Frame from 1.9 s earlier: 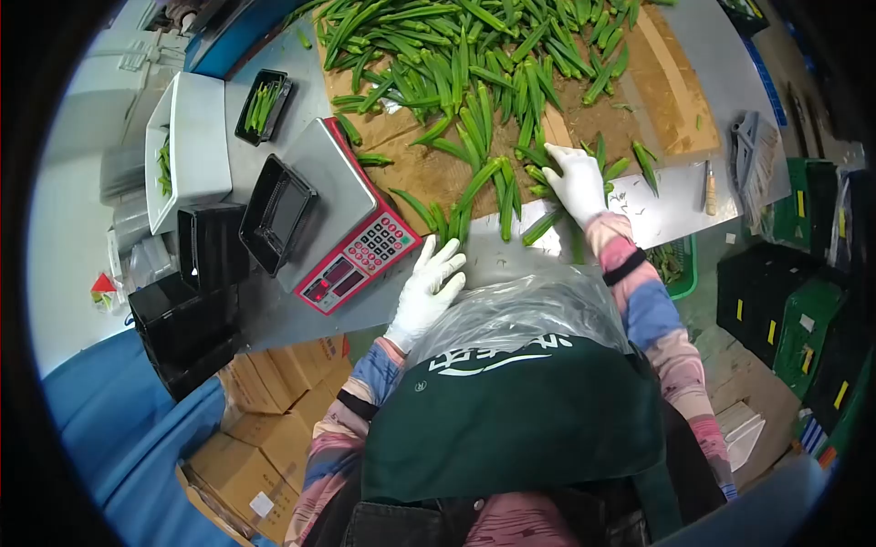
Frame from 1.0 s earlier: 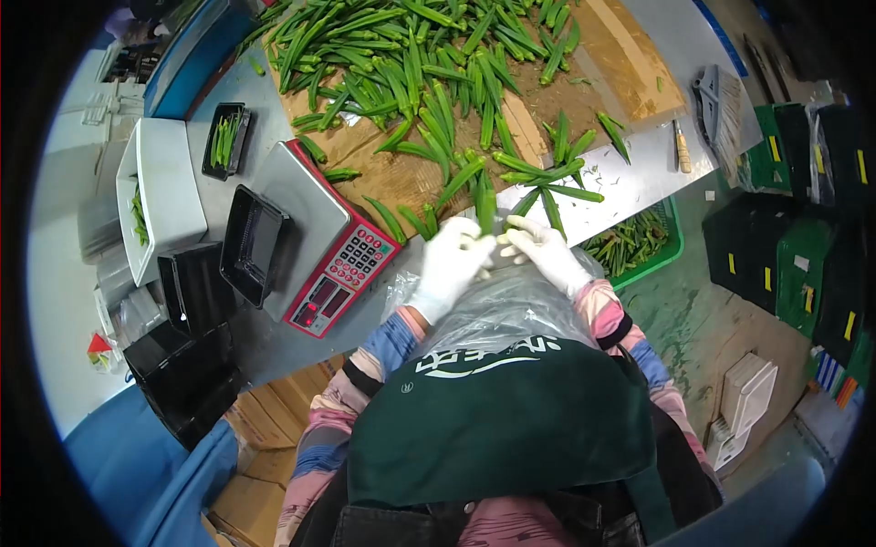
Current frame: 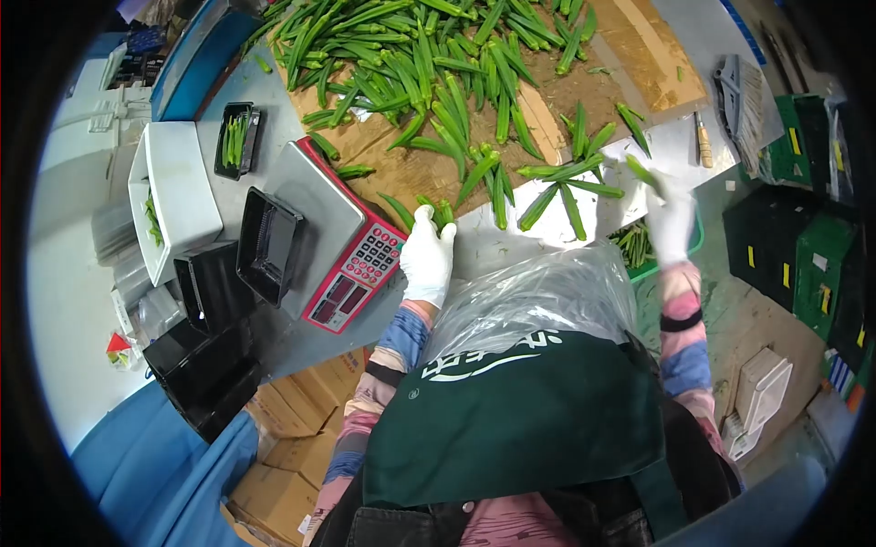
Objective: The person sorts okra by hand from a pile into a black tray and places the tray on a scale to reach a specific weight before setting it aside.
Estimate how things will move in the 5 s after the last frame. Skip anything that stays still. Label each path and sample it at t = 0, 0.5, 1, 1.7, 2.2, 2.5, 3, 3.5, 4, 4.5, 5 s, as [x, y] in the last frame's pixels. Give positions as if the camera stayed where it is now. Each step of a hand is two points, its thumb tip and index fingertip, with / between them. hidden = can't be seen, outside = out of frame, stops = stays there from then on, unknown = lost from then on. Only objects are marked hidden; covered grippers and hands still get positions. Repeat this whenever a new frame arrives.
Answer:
bunch of okra: [435, 213] [433, 186] [478, 168] [465, 216] [499, 184] [446, 180] [462, 181] [552, 212] [510, 224] [516, 212] [447, 226]
bunch of okra: hidden hidden [605, 134] [650, 127] [612, 129] [613, 123] [548, 157] [580, 188] [576, 223] [558, 206] hidden
left hand: [453, 228]/[429, 211] [453, 205]/[443, 182] [483, 174]/[475, 167] [479, 226]/[466, 216] [513, 198]/[487, 182] [467, 191]/[459, 189] [488, 198]/[473, 185] [542, 220]/[535, 200] [535, 234]/[548, 215] [508, 236]/[516, 185] [408, 217]/[461, 173]
right hand: [647, 191]/[649, 172] [595, 204]/[594, 188] [581, 179]/[580, 164] [643, 132]/[651, 123] [606, 140]/[623, 131] [608, 141]/[622, 126] [560, 179]/[562, 153] [582, 205]/[589, 184] [578, 224]/[559, 203] [568, 206]/[545, 185] [495, 224]/[481, 174]

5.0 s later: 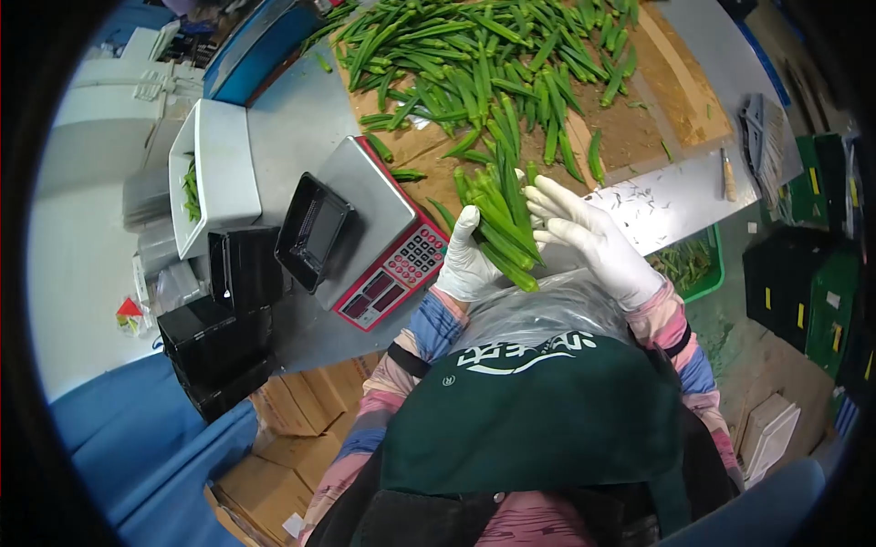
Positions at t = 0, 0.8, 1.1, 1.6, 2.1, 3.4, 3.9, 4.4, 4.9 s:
bunch of okra: [501, 226] [485, 237] [482, 242] [486, 238] [484, 223] [308, 237] stops
okra pod: hidden hidden hidden hidden hidden [543, 200] [543, 210] [537, 205] [453, 198]
left hand: [473, 208]/[519, 179] [441, 225]/[506, 195] [440, 224]/[510, 195] [458, 215]/[503, 195] [439, 199]/[491, 178] [462, 197]/[444, 167] [463, 220]/[462, 220] [465, 210]/[465, 212] [475, 206]/[479, 193]
right hand: [550, 222]/[538, 181] [519, 197]/[517, 202] [526, 208]/[531, 194] [549, 191]/[580, 143] [513, 239]/[513, 220] [560, 232]/[551, 223] [562, 235]/[554, 234] [558, 232]/[549, 232] [509, 254]/[504, 227]

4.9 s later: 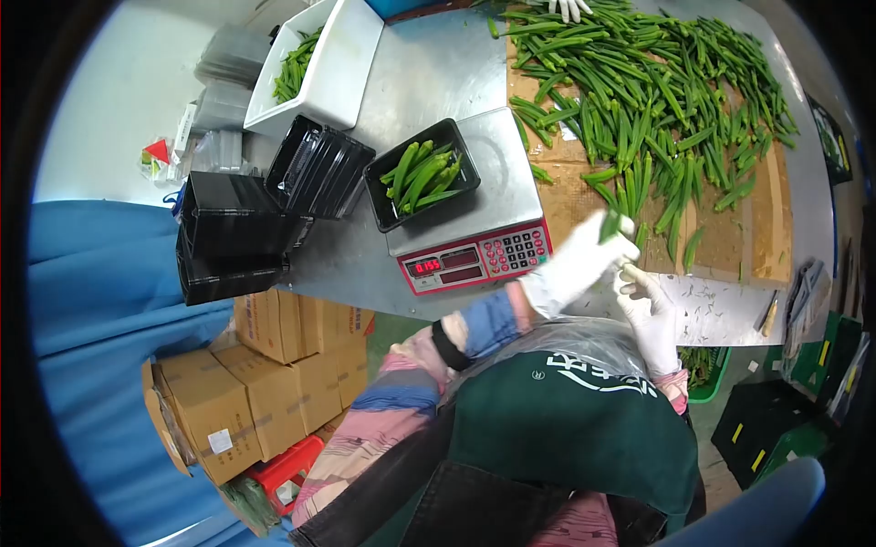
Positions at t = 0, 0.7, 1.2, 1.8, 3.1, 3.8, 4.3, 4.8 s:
black plastic tray: [422, 175] [422, 175] [427, 171] [429, 77] stops
black plastic tray: [318, 167] [318, 167] [318, 167] [318, 167] [445, 170] [429, 180] stops
bunch of okra: [422, 176] [422, 176] [425, 174] [430, 76] stops
bunch of okra: hidden hidden hidden hidden hidden hidden [693, 186] [734, 189]
left hand: [632, 244]/[629, 233] [330, 171]/[324, 156] [390, 200]/[392, 196] [399, 99]/[402, 101] [462, 195]/[460, 181] [628, 139]/[613, 124] [648, 140]/[638, 132] [641, 165]/[634, 150]
right hand: [624, 296]/[630, 271] [638, 290]/[634, 278] [625, 293]/[623, 280] [628, 300]/[629, 289] [657, 283]/[661, 274] [704, 213]/[711, 205] [689, 200]/[707, 186] [726, 196]/[745, 193]

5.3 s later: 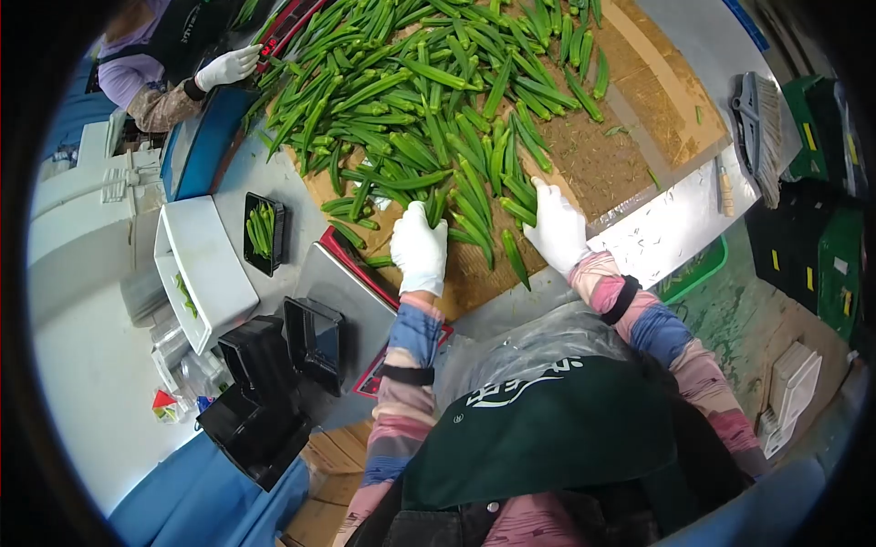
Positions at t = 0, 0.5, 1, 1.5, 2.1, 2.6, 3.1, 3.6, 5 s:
bunch of okra: [434, 208] [407, 235] [454, 240] [475, 208] [486, 234] [504, 266] [480, 307] [445, 314] [485, 332]
bunch of okra: [520, 200] [582, 194] [522, 230] [515, 156] [587, 197] [535, 247] [532, 282] [671, 288] hidden
left hand: [437, 223]/[419, 209] [427, 237]/[422, 230] [445, 242]/[439, 228] [476, 219]/[460, 198] [502, 232]/[494, 213] [513, 267]/[507, 243] [482, 308]/[487, 280] [440, 317]/[443, 286] [459, 347]/[504, 305]
right hand: [531, 223]/[539, 180] [567, 206]/[561, 197] [548, 226]/[538, 208] [540, 165]/[545, 141] [592, 216]/[566, 201] [540, 279]/[543, 246] [524, 312]/[522, 279] [670, 309]/[677, 272] [501, 383]/[489, 337]

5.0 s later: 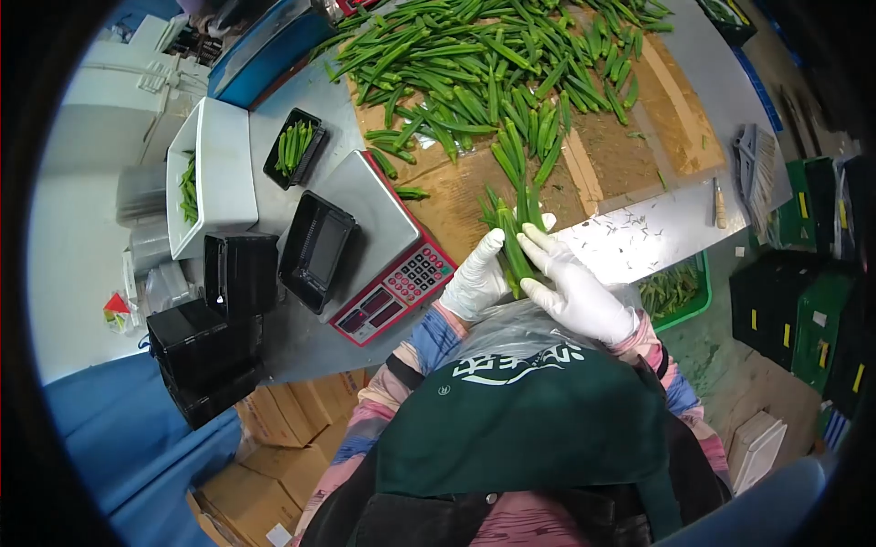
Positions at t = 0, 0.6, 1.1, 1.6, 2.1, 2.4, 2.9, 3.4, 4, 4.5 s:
bunch of okra: [515, 239] [476, 242] [291, 252] [315, 251] [315, 251] [315, 251] [315, 251] [315, 251] [315, 251] [315, 241]
okra pod: hidden hidden hidden hidden [528, 171] [522, 146] [436, 241] [313, 244] hidden hidden
left hand: [499, 227]/[538, 215] [436, 212]/[497, 195] [286, 239]/[288, 225] [251, 252]/[250, 241] [283, 269]/[284, 257] [356, 253]/[357, 240] [461, 245]/[455, 226] [326, 258]/[295, 238] [254, 326]/[251, 318] [303, 279]/[306, 275]
right hand: [526, 284]/[524, 232] [553, 248]/[543, 236] [558, 248]/[548, 239] [557, 235]/[556, 228] [531, 199]/[542, 189] [514, 167]/[529, 162] [469, 272]/[473, 264] [499, 275]/[497, 264] [503, 275]/[497, 259] [489, 275]/[489, 259]

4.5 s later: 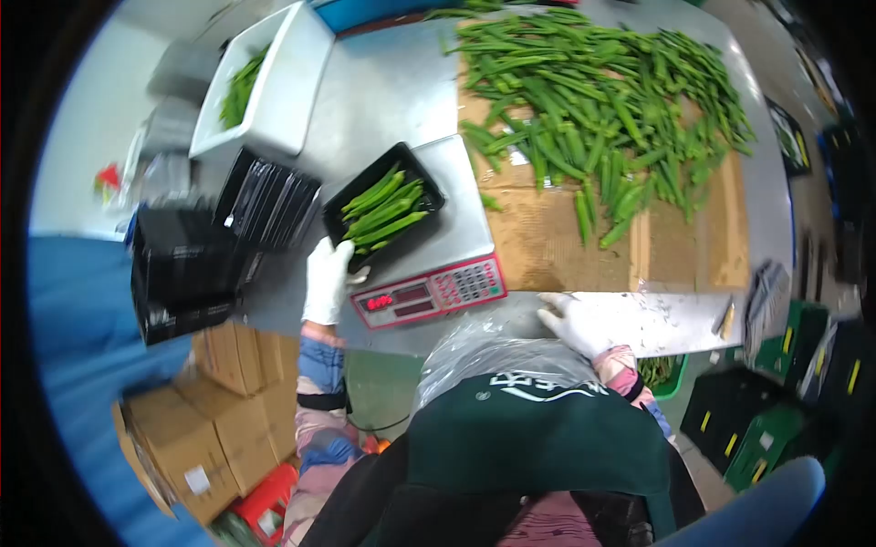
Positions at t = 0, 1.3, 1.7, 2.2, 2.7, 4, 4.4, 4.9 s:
black plastic tray: [383, 206] [355, 101] stops
black plastic tray: [267, 198] [269, 194] [267, 158] [388, 192] [377, 196] stops
bunch of okra: [383, 209] [353, 101] stops
left hand: [350, 242]/[353, 239] [245, 205]/[252, 213] [272, 195]/[273, 194] [402, 213]/[390, 190] [595, 113]/[582, 96] [575, 323]/[599, 303] [559, 321]/[575, 308] [555, 253]/[540, 235]
right hand: [542, 313]/[543, 297] [621, 184]/[623, 186] [617, 183]/[616, 187] [704, 358]/[706, 352] [654, 151]/[666, 134] [686, 300]/[685, 270] [643, 339]/[657, 324] [637, 328]/[659, 306]

